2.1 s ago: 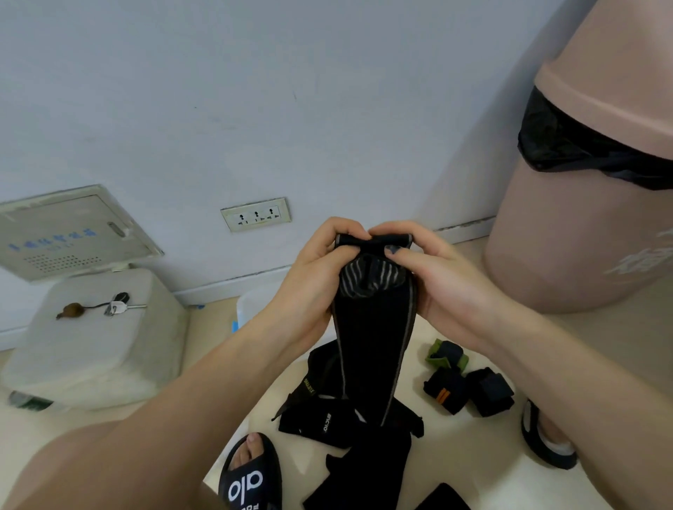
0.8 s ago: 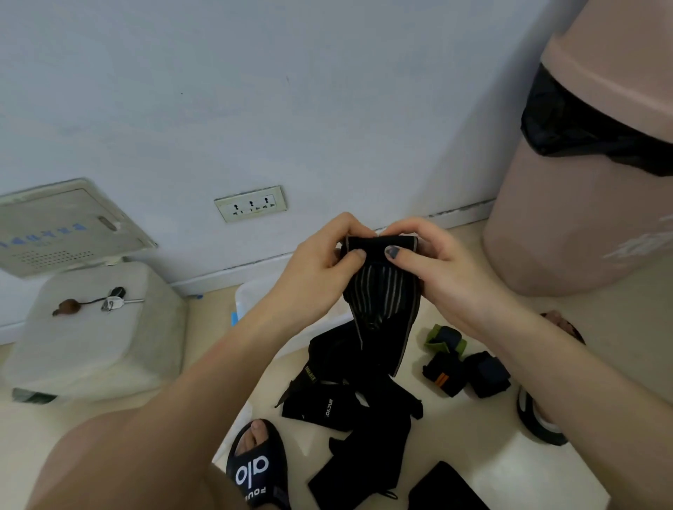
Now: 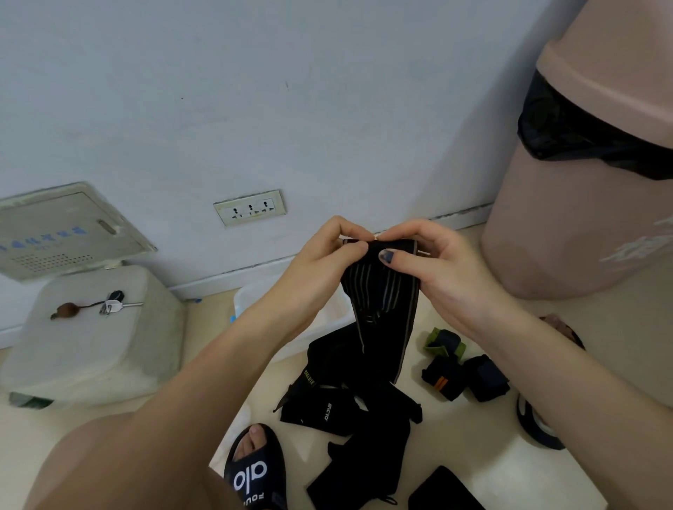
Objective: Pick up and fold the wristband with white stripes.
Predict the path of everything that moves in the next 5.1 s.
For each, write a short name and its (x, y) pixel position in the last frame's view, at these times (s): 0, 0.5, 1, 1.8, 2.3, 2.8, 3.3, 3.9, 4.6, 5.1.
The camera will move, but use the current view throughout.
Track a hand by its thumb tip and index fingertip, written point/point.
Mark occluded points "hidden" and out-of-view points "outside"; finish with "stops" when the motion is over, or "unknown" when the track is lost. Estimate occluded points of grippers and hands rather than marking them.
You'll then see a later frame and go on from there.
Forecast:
black wristband with white stripes: (381, 297) (371, 294) (381, 300) (381, 305) (386, 292) (370, 285) (386, 306) (389, 306) (388, 300) (378, 284)
left hand: (367, 244)/(375, 241) (365, 251)/(371, 241) (359, 253)/(367, 244) (363, 253)/(370, 236) (362, 266)/(375, 237) (362, 258)/(374, 238) (362, 243)/(392, 262) (380, 258)/(383, 248) (362, 268)/(376, 238) (362, 257)/(376, 242)
right hand: (383, 257)/(381, 242) (382, 246)/(373, 237) (381, 262)/(378, 237) (409, 213)/(383, 233) (387, 240)/(379, 241) (385, 238)/(375, 243) (384, 255)/(381, 246) (402, 221)/(381, 234) (386, 242)/(377, 246) (383, 249)/(381, 238)

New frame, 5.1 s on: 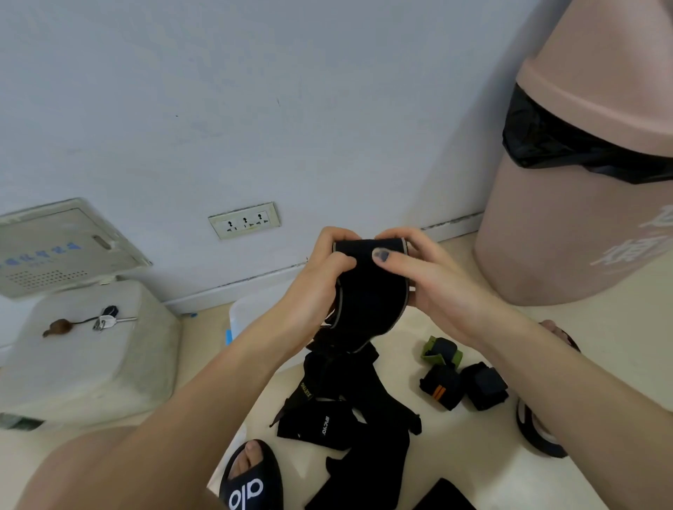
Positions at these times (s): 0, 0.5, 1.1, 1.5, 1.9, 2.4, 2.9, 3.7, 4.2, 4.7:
black wristband with white stripes: (368, 289) (367, 288) (371, 304) (376, 304) (373, 293) (372, 290) (371, 282) (360, 259) (379, 270) (382, 279)
left hand: (352, 263)/(364, 248) (355, 255)/(362, 247) (357, 261)/(361, 251) (359, 249)/(366, 254) (357, 266)/(361, 245) (356, 254)/(361, 257) (366, 256)/(363, 260) (348, 259)/(342, 239) (376, 275)/(385, 265) (394, 297)/(384, 274)
right hand: (372, 255)/(370, 244) (372, 265)/(370, 244) (369, 268)/(369, 245) (371, 261)/(371, 250) (372, 246)/(357, 252) (370, 268)/(366, 252) (374, 268)/(371, 256) (372, 283)/(379, 254) (383, 267)/(388, 250) (410, 260)/(387, 273)

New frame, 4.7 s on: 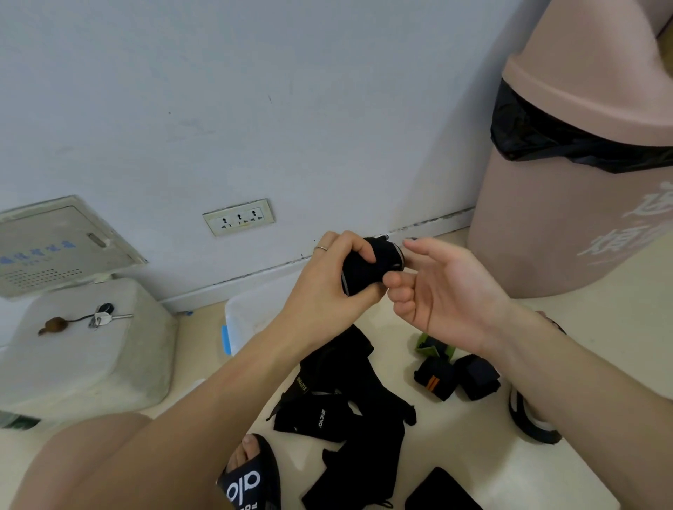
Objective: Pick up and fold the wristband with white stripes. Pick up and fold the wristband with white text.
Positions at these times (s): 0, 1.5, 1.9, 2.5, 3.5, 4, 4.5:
black wristband with white stripes: (370, 265) (405, 361) (401, 356) (408, 355) (408, 355) hidden hidden
black wristband with white text: (314, 417) (314, 417) (334, 391) (346, 410) (361, 453) (372, 407) (337, 318)
black wristband with white text: (442, 492) (442, 492) (442, 492) (442, 492) (419, 446) (444, 453) (409, 390)
black wristband with yellow text: (313, 374) (313, 374) (313, 374) (313, 374) (344, 437) (357, 422) (344, 374)
left hand: (383, 283)/(372, 260) (322, 389)/(317, 377) (322, 420)/(329, 390) (330, 432)/(330, 398) (355, 352)/(361, 341) (350, 285)/(362, 279) (322, 254)/(333, 252)
right hand: (397, 246)/(376, 259) (404, 377)/(411, 354) (399, 356)/(404, 345) (442, 432)/(449, 423) (422, 408)/(421, 410) (386, 356)/(365, 357) (346, 304)/(372, 333)

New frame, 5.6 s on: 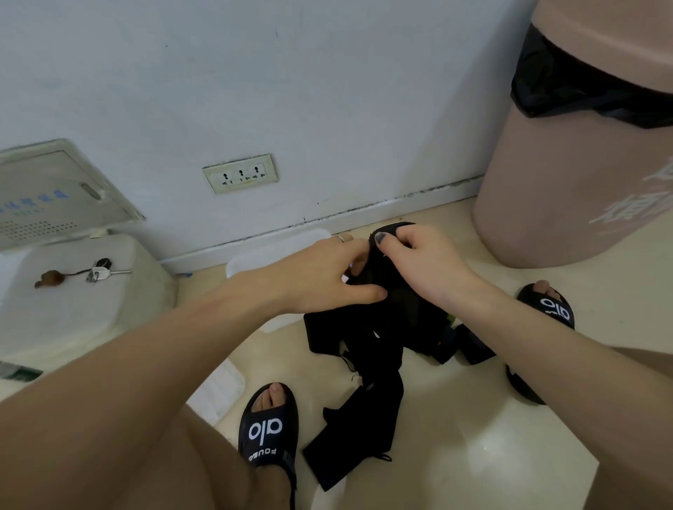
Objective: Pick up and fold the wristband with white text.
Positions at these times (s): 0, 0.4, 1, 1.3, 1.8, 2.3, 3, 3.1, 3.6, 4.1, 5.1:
black wristband with white text: (387, 271) (392, 266) (387, 269) (389, 274) (387, 278) (391, 276) (397, 285) (401, 286) (396, 289) (395, 279) (401, 285)
black wristband with white text: (426, 326) (427, 326) (425, 329) (412, 326) (406, 335) (410, 329) (428, 341) (430, 344) (416, 347) (422, 342) (434, 340)
black wristband with yellow text: (352, 331) (361, 316) (355, 312) (354, 312) (357, 318) (358, 315) (363, 328) (364, 328) (361, 322) stops
left hand: (385, 292)/(358, 278) (366, 270)/(352, 280) (354, 270)/(339, 279) (350, 267)/(338, 278) (359, 270)/(347, 278) (361, 273)/(370, 259) (381, 295)/(370, 272) (382, 287)/(369, 274) (364, 278)/(368, 274) (379, 286)/(354, 270) (379, 271)/(360, 284)
right hand: (379, 234)/(403, 258) (386, 231)/(413, 254) (384, 244)/(401, 270) (381, 235)/(384, 271) (371, 252)/(375, 274) (373, 247)/(380, 273) (384, 255)/(380, 272) (380, 246)/(379, 272) (384, 245)/(385, 278) (391, 234)/(393, 267) (390, 243)/(408, 278)

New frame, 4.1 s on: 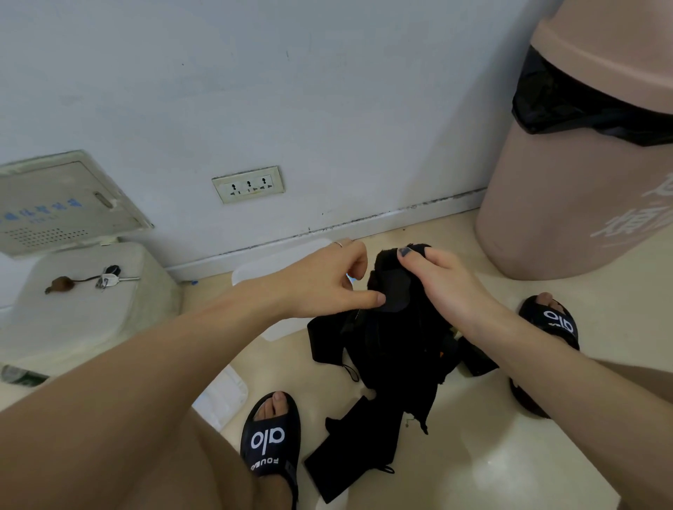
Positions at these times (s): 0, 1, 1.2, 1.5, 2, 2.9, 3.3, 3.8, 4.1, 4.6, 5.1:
black wristband with white text: (400, 289) (405, 296) (403, 300) (409, 299) (422, 290) (362, 264) (344, 304) (349, 272) (323, 288) (323, 326) (326, 311)
black wristband with white text: (426, 352) (437, 349) (421, 354) (441, 350) (469, 353) (434, 334) (427, 281) (408, 277) (393, 298) (428, 324) (405, 308)
black wristband with yellow text: (365, 334) (365, 332) (364, 332) (360, 320) (323, 321) (326, 383) stops
left hand: (384, 296)/(359, 281) (383, 282)/(365, 294) (375, 284)/(366, 300) (357, 270)/(348, 279) (318, 272)/(305, 288) (369, 239)/(375, 235) (347, 275)/(376, 225) (363, 222)/(370, 225) (340, 221)/(351, 222) (402, 274)/(379, 278) (341, 250)/(327, 281)
right hand: (396, 245)/(398, 277) (394, 254)/(412, 288) (394, 263)/(415, 296) (404, 258)/(423, 291) (424, 266)/(436, 298) (398, 275)/(403, 286) (426, 262)/(403, 226) (403, 275)/(397, 234) (395, 347)/(381, 336) (410, 256)/(385, 273) (390, 253)/(383, 263)

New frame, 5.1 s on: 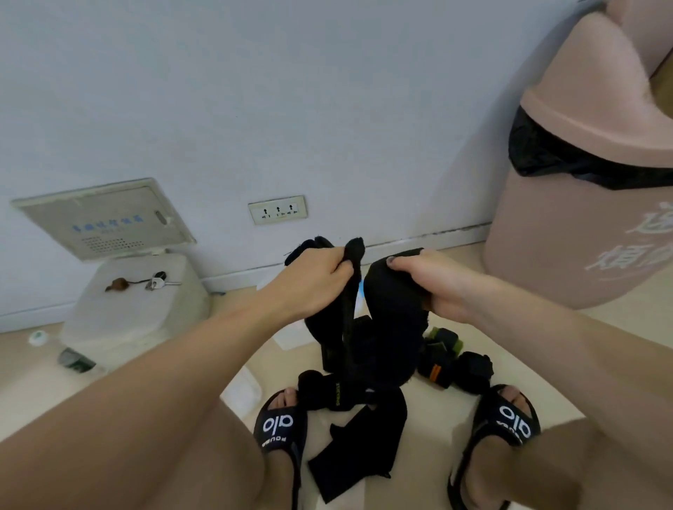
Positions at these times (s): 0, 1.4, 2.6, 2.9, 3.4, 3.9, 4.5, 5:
black wristband with white text: (331, 305) (368, 212) (367, 180) (363, 173) (357, 174) (358, 178) (348, 197) (346, 204)
black wristband with white text: (396, 310) hidden hidden hidden (370, 212) (378, 220) (381, 237) (382, 247)
left hand: (346, 259)/(333, 281) (358, 178)/(372, 192) (377, 171)/(362, 180) (377, 172)/(375, 185) (349, 155)/(346, 178) (337, 167)/(346, 149) (328, 161)/(327, 150) (320, 161)/(313, 145)
right hand: (386, 265)/(381, 273) (369, 195)/(377, 202) (385, 187)/(396, 192) (377, 190)/(380, 195) (366, 173)/(367, 158) (380, 162)/(377, 166) (365, 195)/(377, 206) (369, 212)/(378, 219)

